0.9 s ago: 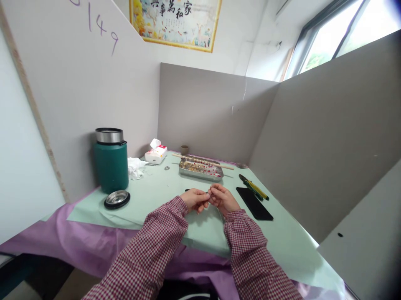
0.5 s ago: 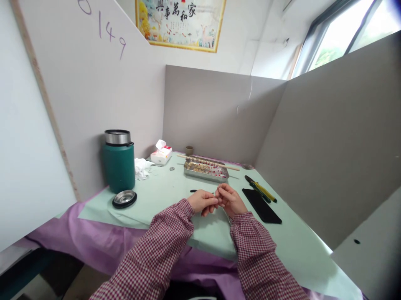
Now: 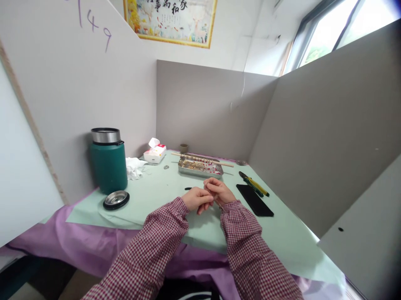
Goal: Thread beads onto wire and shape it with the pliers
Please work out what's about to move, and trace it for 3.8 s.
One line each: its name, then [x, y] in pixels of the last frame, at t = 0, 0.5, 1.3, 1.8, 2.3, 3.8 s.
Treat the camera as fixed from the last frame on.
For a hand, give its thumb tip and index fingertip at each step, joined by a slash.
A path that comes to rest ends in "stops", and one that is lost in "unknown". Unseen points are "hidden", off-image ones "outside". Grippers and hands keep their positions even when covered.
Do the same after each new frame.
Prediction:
thin wire with beads: [209, 192] [204, 188] [202, 186] [201, 185] [206, 187] [207, 186]
left hand: [214, 198]/[211, 205] [206, 182]/[205, 190] [202, 180]/[201, 185] [201, 178]/[199, 184] [206, 181]/[206, 187] [201, 178]/[205, 181]

